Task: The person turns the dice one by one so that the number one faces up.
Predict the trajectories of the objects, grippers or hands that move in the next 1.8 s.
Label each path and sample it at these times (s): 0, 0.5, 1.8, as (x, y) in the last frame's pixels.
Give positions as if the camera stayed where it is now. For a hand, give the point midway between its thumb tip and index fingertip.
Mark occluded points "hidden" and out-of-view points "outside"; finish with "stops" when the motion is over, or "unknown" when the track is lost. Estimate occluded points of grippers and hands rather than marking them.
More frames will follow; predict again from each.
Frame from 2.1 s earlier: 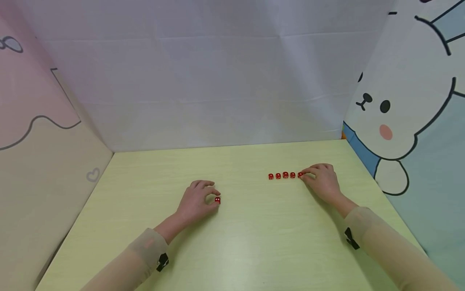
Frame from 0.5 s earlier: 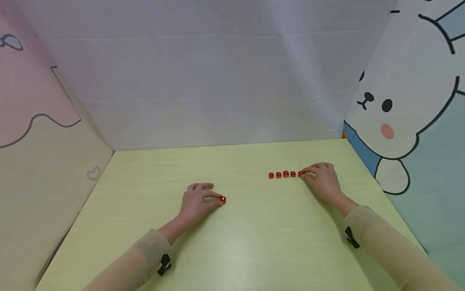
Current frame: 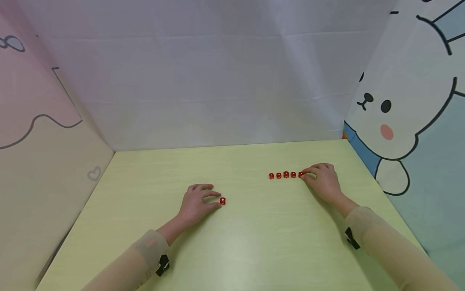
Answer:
red die with white dots: (223, 200) (227, 196) (263, 176)
left hand: (219, 201) (225, 198) (259, 177)

